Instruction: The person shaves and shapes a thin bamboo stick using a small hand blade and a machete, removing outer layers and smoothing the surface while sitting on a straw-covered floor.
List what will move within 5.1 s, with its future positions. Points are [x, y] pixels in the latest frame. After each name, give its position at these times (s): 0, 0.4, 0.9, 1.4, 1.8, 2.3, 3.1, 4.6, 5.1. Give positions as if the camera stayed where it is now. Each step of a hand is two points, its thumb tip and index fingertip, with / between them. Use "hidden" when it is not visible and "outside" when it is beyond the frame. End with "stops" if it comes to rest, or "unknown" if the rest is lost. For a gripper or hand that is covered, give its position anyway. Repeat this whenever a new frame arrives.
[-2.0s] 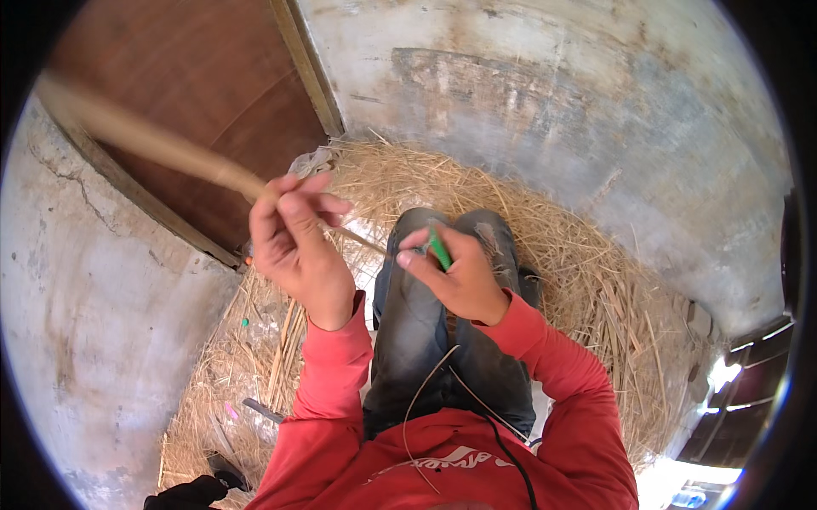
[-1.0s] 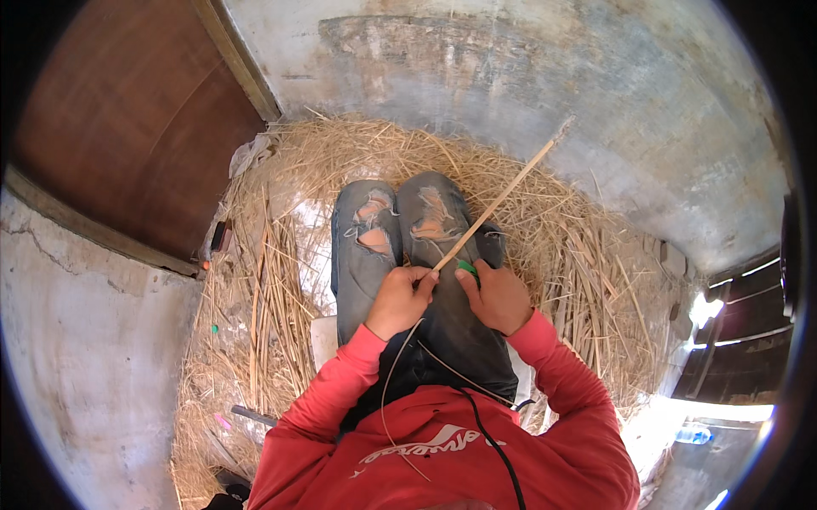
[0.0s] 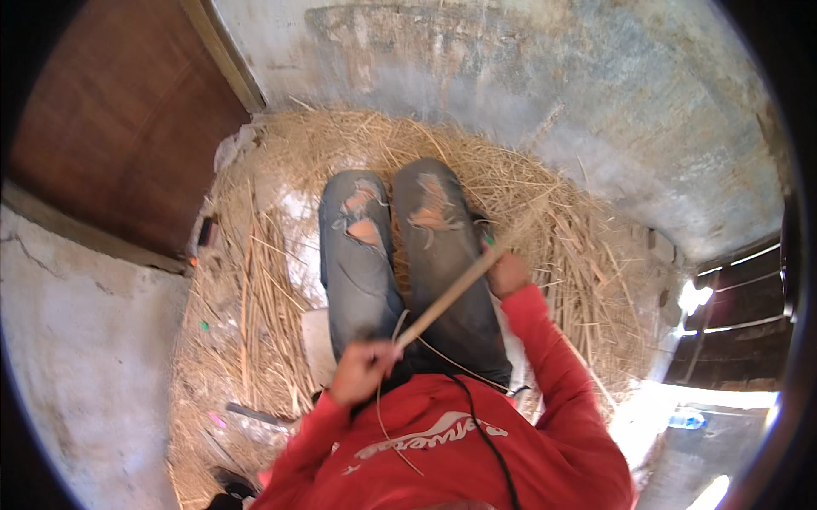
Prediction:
thin bamboo stick: [462, 284] [449, 193] [437, 214] [382, 222] [234, 270] [254, 301] hidden hidden hidden
small green-handled knife: [489, 241] [520, 237] [436, 245] [600, 143] [565, 184] [550, 279] [450, 364] [540, 304] [567, 258]
curled bamboo shaving: [379, 398] [379, 398] [379, 398] [379, 398] [379, 398] [379, 398] [378, 415] hidden hidden
left hand: [394, 353]/[396, 358] [385, 290]/[391, 287] [410, 266]/[405, 254] [340, 320]/[351, 327] [233, 336]/[227, 332] [280, 356]/[267, 352] [376, 362]/[372, 354] [314, 319]/[307, 310] [284, 268]/[275, 258]
right hand: [482, 255]/[487, 253] [514, 243]/[512, 243] [429, 258]/[444, 252] [591, 135]/[583, 137] [552, 182]/[558, 194] [538, 278]/[536, 284] [450, 370]/[457, 366] [538, 308]/[554, 305] [558, 257]/[564, 254]

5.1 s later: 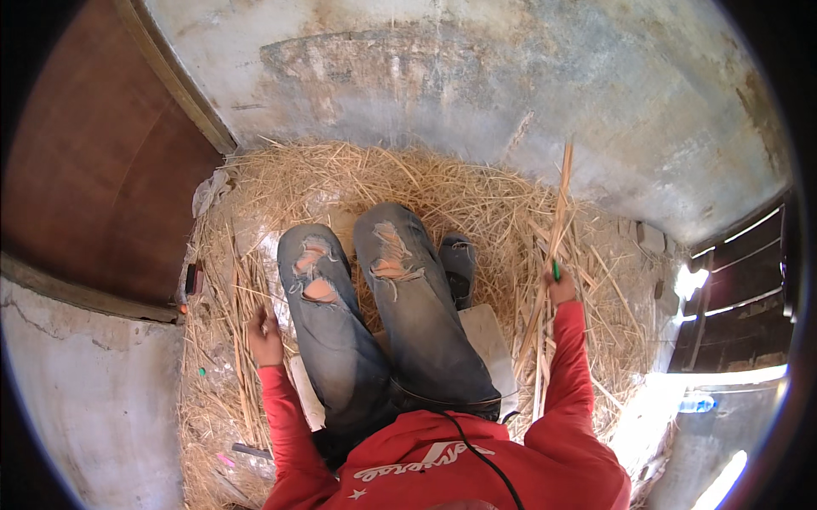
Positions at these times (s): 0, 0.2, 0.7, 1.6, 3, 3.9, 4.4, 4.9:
small green-handled knife: [557, 270] [568, 213] [545, 182] [574, 262] [576, 323] [703, 181] [533, 175] [575, 174]
bunch of tan bamboo strips: [555, 249] [545, 226] [432, 256] [562, 267] [542, 310] [542, 310] hidden hidden
wide grey bamboo slat: hidden hidden hidden hidden hidden [596, 94] [308, 106] [204, 129]
left hand: [270, 315]/[261, 306] [196, 262]/[204, 230] unknown
right hand: [547, 271]/[553, 266] [552, 213]/[552, 209] [520, 189]/[521, 189] [562, 269]/[572, 269] [577, 315]/[578, 318] [709, 211]/[710, 215] [517, 184]/[513, 179] [567, 182]/[569, 176]

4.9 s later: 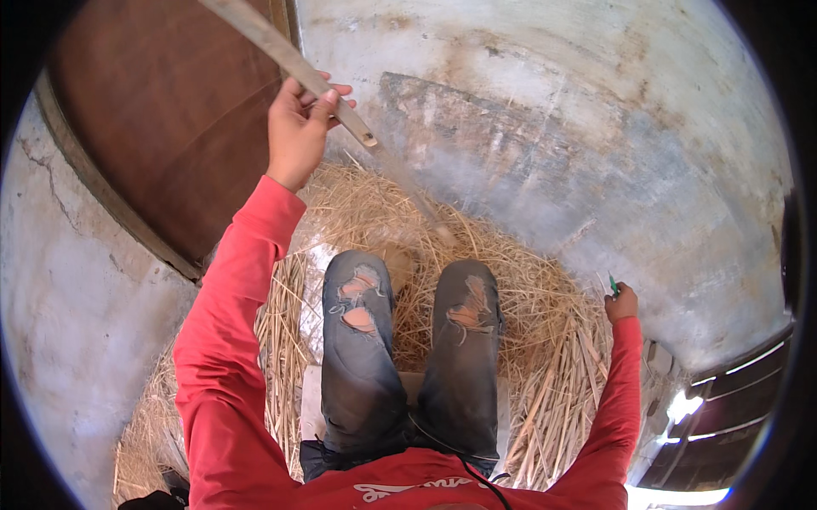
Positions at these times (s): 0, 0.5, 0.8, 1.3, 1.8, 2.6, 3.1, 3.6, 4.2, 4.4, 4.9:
small green-handled knife: [614, 287] [556, 224] [475, 277] stops
machete: [225, 444] [225, 444] [225, 444] [225, 444] [225, 444] [232, 444] [184, 304] [396, 127] [399, 141] [392, 138] [475, 142]
wide grey bamboo slat: [357, 127] [378, 169] [375, 171] [430, 168] [422, 179] [415, 178] [420, 155] [410, 157] [424, 167] [419, 172] [401, 181]
left hand: [337, 91]/[333, 80] [379, 160]/[383, 149] [377, 178]/[380, 168] [409, 180]/[402, 166] [246, 361]/[230, 370] [250, 446]/[249, 447] [224, 344]/[210, 337] [400, 217]/[375, 196] [391, 219]/[372, 191] [402, 213]/[406, 196] [401, 202]/[400, 202]
right hand: [608, 291]/[611, 286] [550, 232]/[558, 236] [472, 216]/[480, 185] [430, 156]/[426, 154] [440, 151]/[435, 152] [426, 159]/[426, 160] [408, 163]/[426, 140] [399, 202]/[392, 185] [414, 215]/[409, 195] [416, 220]/[403, 194] [461, 226]/[462, 202]

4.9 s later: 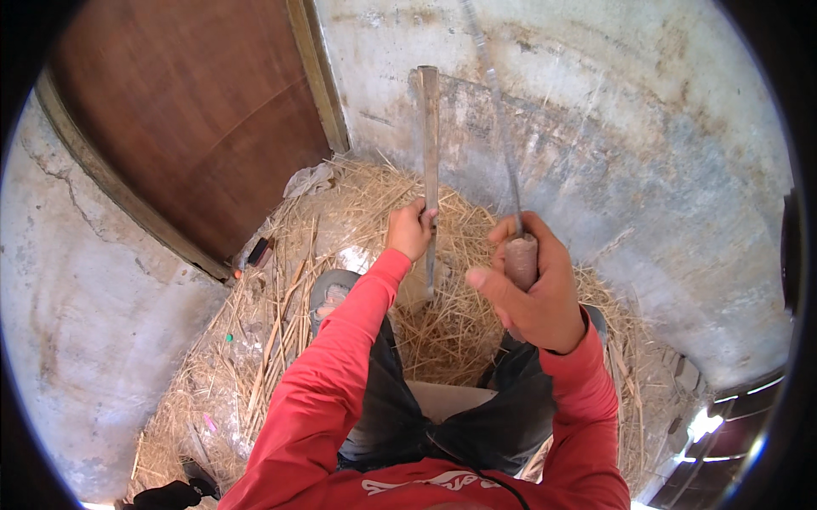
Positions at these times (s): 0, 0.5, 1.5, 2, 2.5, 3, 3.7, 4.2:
machete: [508, 159] [493, 146] [462, 145] [435, 156] [444, 150] [436, 150] [511, 137] [561, 128]
wide grey bamboo slat: [431, 189] [431, 184] [431, 183] [427, 184] [428, 185] [423, 183] [439, 165] [448, 152]
right hand: [488, 259]/[492, 228] [503, 233]/[520, 161] [466, 239]/[491, 164] [424, 261]/[454, 184] [435, 263]/[462, 187] [446, 254]/[460, 179] [531, 240]/[542, 165] [587, 231]/[587, 156]

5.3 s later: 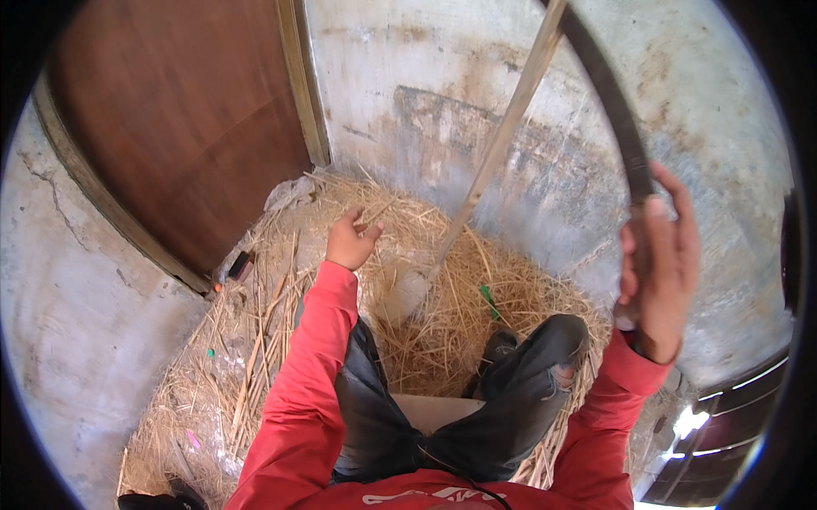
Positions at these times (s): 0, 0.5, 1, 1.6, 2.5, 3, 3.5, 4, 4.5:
machete: [629, 143] [564, 148] [501, 182] [500, 175] [446, 220] [437, 222] [430, 238] [443, 223] [433, 209]
wide grey bamboo slat: [492, 159] [455, 167] [448, 193] [448, 175] [409, 178] [409, 177] [395, 186] [399, 186] [417, 185]
left hand: [382, 224]/[361, 208] [373, 219]/[354, 203] [371, 220]/[353, 203] [366, 229]/[349, 210] [366, 122]/[353, 106] [387, 103]/[381, 92] [383, 105]/[371, 99] [386, 104]/[371, 95] [416, 112]/[400, 100]
right hand: [653, 197]/[639, 173] [581, 185]/[562, 194] [524, 229]/[515, 238] [521, 228]/[510, 234] [463, 269]/[470, 272] [460, 277]/[455, 293] [453, 287]/[459, 294] [466, 268]/[476, 282] [442, 235]/[451, 249]

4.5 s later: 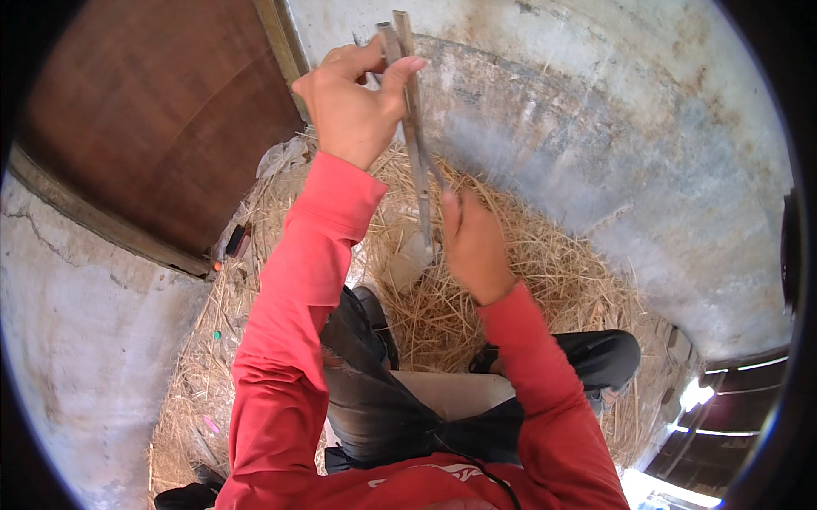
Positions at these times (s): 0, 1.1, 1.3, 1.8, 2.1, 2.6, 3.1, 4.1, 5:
machete: [437, 176] [437, 188] [435, 184] [440, 232] [428, 219] [424, 242] [411, 197] [440, 265] [544, 168]
wide grey bamboo slat: [416, 153] [415, 165] [414, 163] [412, 156] [409, 159] [400, 137] [399, 129] [343, 161] [386, 164]
left hand: [409, 61]/[386, 48] [406, 66]/[390, 53] [409, 61]/[392, 49] [398, 63]/[382, 61] [398, 59]/[380, 59] [387, 51]/[372, 52] [385, 47]/[365, 53] [278, 68]/[276, 76] [355, 57]/[364, 86]
right hand: [449, 208]/[460, 221] [455, 216]/[467, 244] [446, 222]/[454, 243] [453, 253]/[447, 282] [436, 242]/[446, 263] [437, 271]/[438, 287] [425, 244]/[429, 263] [444, 291]/[445, 314] [530, 234]/[493, 255]

